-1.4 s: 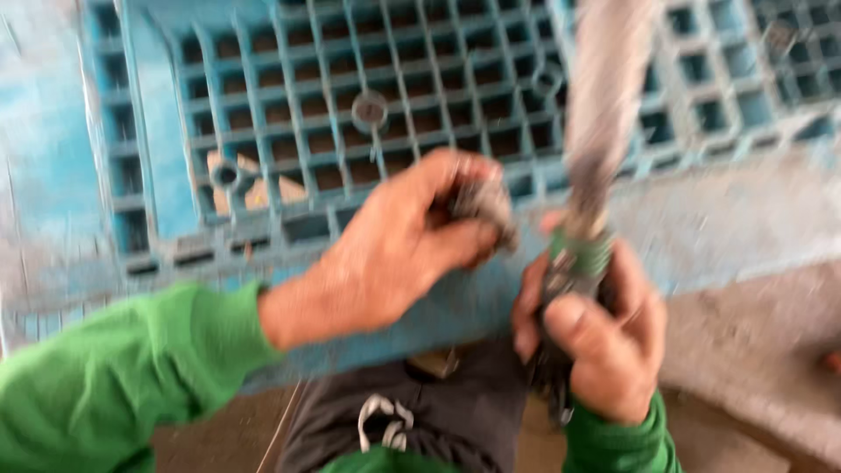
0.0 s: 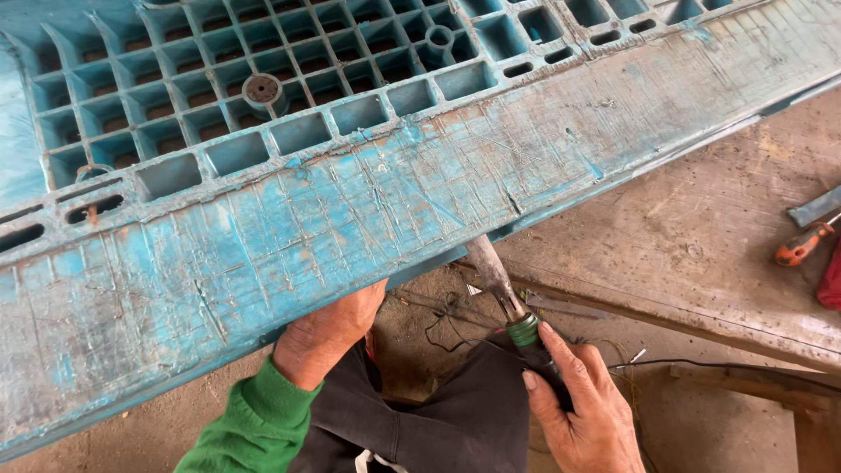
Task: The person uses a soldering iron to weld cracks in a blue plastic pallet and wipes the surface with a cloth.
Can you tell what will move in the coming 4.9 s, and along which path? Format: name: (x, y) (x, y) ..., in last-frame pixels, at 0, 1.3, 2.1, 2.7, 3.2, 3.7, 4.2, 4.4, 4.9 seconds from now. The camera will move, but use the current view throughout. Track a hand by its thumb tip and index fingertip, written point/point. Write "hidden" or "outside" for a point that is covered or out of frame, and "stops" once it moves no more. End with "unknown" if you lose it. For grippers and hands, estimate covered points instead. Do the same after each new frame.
soldering iron with green and black handle: (515, 313) (530, 301) (529, 298) (525, 294) (509, 306) (517, 306) (528, 303) (528, 299) (513, 307)
left hand: (382, 264)/(380, 227) (308, 367)/(287, 349) (424, 281)/(411, 261) (416, 253)/(416, 217) (419, 244)/(422, 214) (419, 245)/(420, 214) (414, 239)/(416, 208) (417, 237)/(422, 209) (417, 230)/(414, 216)
right hand: (531, 380)/(550, 324) (540, 362)/(560, 307) (550, 346)/(561, 299) (546, 349)/(557, 290) (522, 358)/(531, 302) (533, 359)/(543, 305) (542, 359)/(552, 295) (542, 360)/(553, 292) (514, 375)/(534, 306)

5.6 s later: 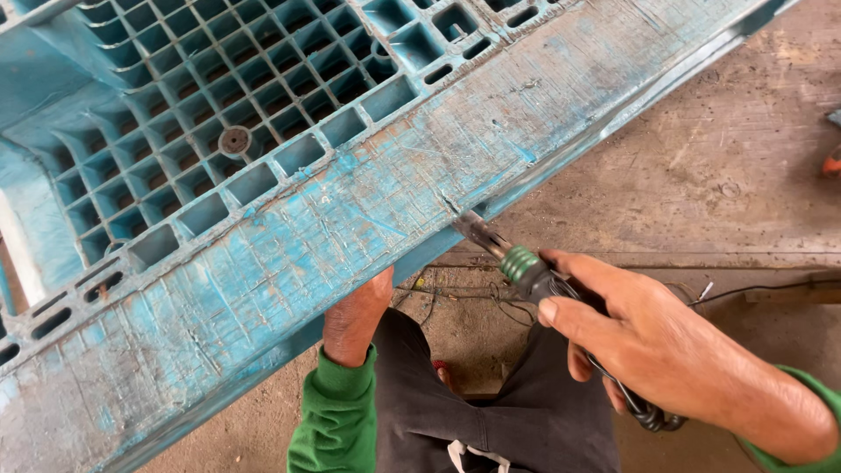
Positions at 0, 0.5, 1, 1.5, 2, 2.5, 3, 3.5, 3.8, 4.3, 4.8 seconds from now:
soldering iron with green and black handle: (506, 254) (506, 245) (511, 255) (504, 247) (509, 239) (513, 254) (512, 242) (513, 232) (503, 235) (540, 288) (522, 333)
left hand: (378, 255)/(376, 235) (383, 252)/(376, 226) (381, 249)/(377, 229) (384, 250)/(376, 228) (385, 251)/(375, 226) (376, 252)/(374, 231) (379, 254)/(374, 230) (379, 256)/(373, 231) (376, 256)/(371, 233) (381, 250)/(376, 229) (311, 320)/(299, 302)
right hand: (548, 309)/(542, 275) (540, 283)/(531, 239) (568, 293)/(544, 256) (545, 287)/(532, 243) (558, 267)/(530, 232) (559, 293)/(541, 254) (554, 281)/(541, 241) (604, 296)/(536, 247) (597, 301)/(527, 254) (594, 376)/(583, 298) (566, 408)/(563, 336)

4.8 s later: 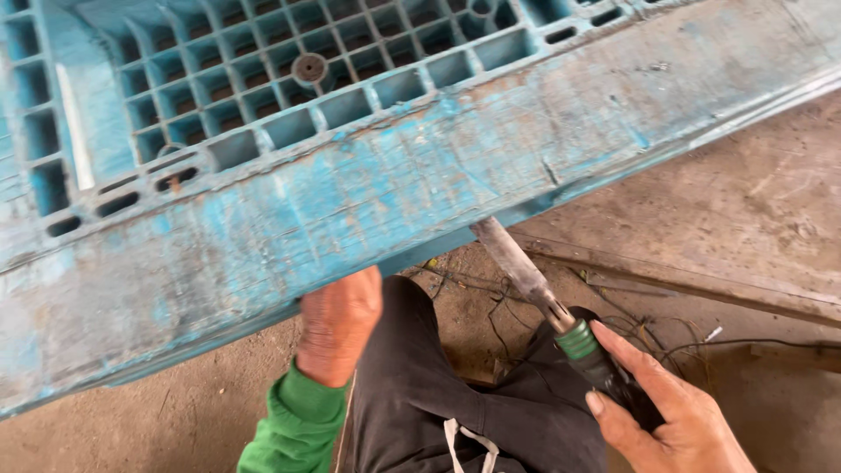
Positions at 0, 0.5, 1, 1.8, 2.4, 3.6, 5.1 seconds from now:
soldering iron with green and black handle: (561, 321) (523, 272) (523, 268) (527, 279) (524, 280) (515, 262) (494, 245)
left hand: (358, 257)/(351, 236) (378, 249)/(365, 237) (375, 247)/(363, 241) (378, 245)/(366, 239) (380, 248)/(369, 237) (380, 257)/(376, 261) (357, 249)/(357, 254)
right hand: (594, 399)/(602, 332) (568, 363)/(561, 268) (581, 369)/(549, 279) (579, 371)/(553, 288) (609, 359)/(547, 304) (559, 317)/(566, 254) (531, 288)/(527, 224)

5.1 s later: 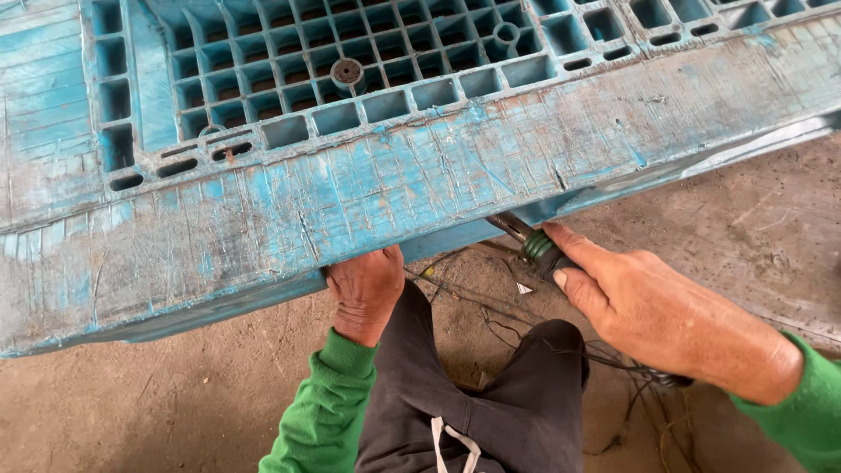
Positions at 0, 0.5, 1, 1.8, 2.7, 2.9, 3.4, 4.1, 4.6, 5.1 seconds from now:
soldering iron with green and black handle: (527, 236) (544, 261) (483, 295) (422, 264) (428, 263) (436, 264) (428, 260) (401, 267) (394, 266) (395, 262)
small grey wadded cloth: hidden hidden (331, 259) hidden hidden hidden hidden (311, 277) stops
left hand: (386, 231)/(382, 238) (395, 224)/(391, 199) (333, 275)/(329, 247) (319, 266)/(314, 246) (321, 271)/(317, 252) (328, 273)/(323, 253) (322, 276)/(318, 255) (314, 287)/(307, 262) stops
right hand: (559, 276)/(557, 224) (584, 317)/(581, 266) (525, 366)/(520, 297) (442, 312)/(457, 251) (451, 316)/(458, 243) (461, 308)/(468, 242) (449, 307)/(457, 235) (416, 326)/(430, 246) (412, 320)/(417, 234) (419, 313)/(432, 237)

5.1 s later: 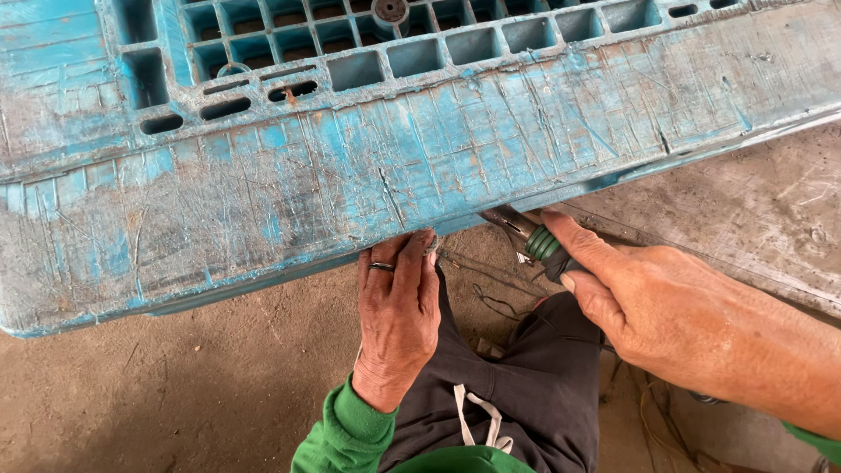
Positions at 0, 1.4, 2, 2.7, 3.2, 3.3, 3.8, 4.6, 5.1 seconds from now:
soldering iron with green and black handle: (530, 233) (547, 242) (555, 348) (535, 341) (478, 341) (451, 329) (416, 317) (426, 306) (412, 319)
small grey wadded cloth: (431, 244) (433, 250) (435, 249) (436, 249) (374, 290) (346, 267) (339, 224) (325, 225) (324, 224)
left hand: (429, 260)/(428, 232) (436, 261)/(431, 232) (426, 142)/(430, 125) (436, 256)/(428, 240) (364, 268)/(366, 255) (364, 251)/(351, 234) (348, 214)/(342, 175) (335, 214)/(332, 187) (335, 212)/(332, 184)
right hand: (571, 286)/(566, 207) (589, 297)/(587, 238) (558, 399)/(568, 358) (539, 411)/(542, 357) (502, 402)/(488, 356) (481, 386)/(464, 344) (445, 360)/(416, 319) (456, 353)/(435, 319) (439, 369)/(416, 328)

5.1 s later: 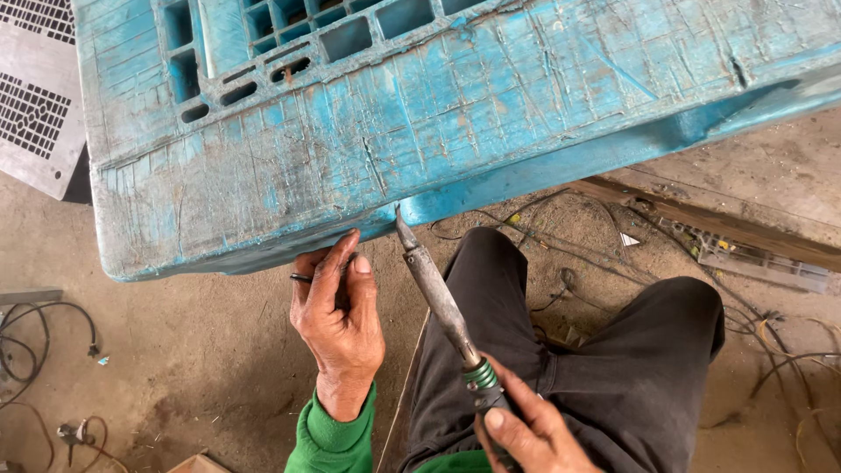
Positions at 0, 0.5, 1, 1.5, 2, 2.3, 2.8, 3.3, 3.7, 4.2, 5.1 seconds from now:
soldering iron with green and black handle: (468, 353) (477, 351) (547, 358) (788, 360) outside outside outside (544, 203) (329, 297) (277, 337) (221, 257)
small grey wadded cloth: (347, 273) (331, 277) (529, 227) outside outside outside outside (369, 252) (242, 381) hidden hidden
blue plastic pallet: (401, 92) (401, 92) (401, 92) (401, 92) (401, 92) outside outside (393, 105) (393, 105) (316, 133) (346, 147)
left hand: (359, 260)/(354, 233) (337, 283)/(323, 250) (400, 270)/(411, 232) outside outside outside outside (395, 227)/(389, 234) (200, 378)/(224, 374) (159, 397)/(207, 354) (111, 324)/(176, 291)
right hand: (492, 416)/(476, 362) (499, 414)/(485, 363) (566, 436)/(556, 369) (707, 451)/(729, 387) outside outside (783, 371)/outside (484, 295)/(510, 248) (316, 375)/(322, 330) (264, 399)/(271, 349) (189, 323)/(220, 291)

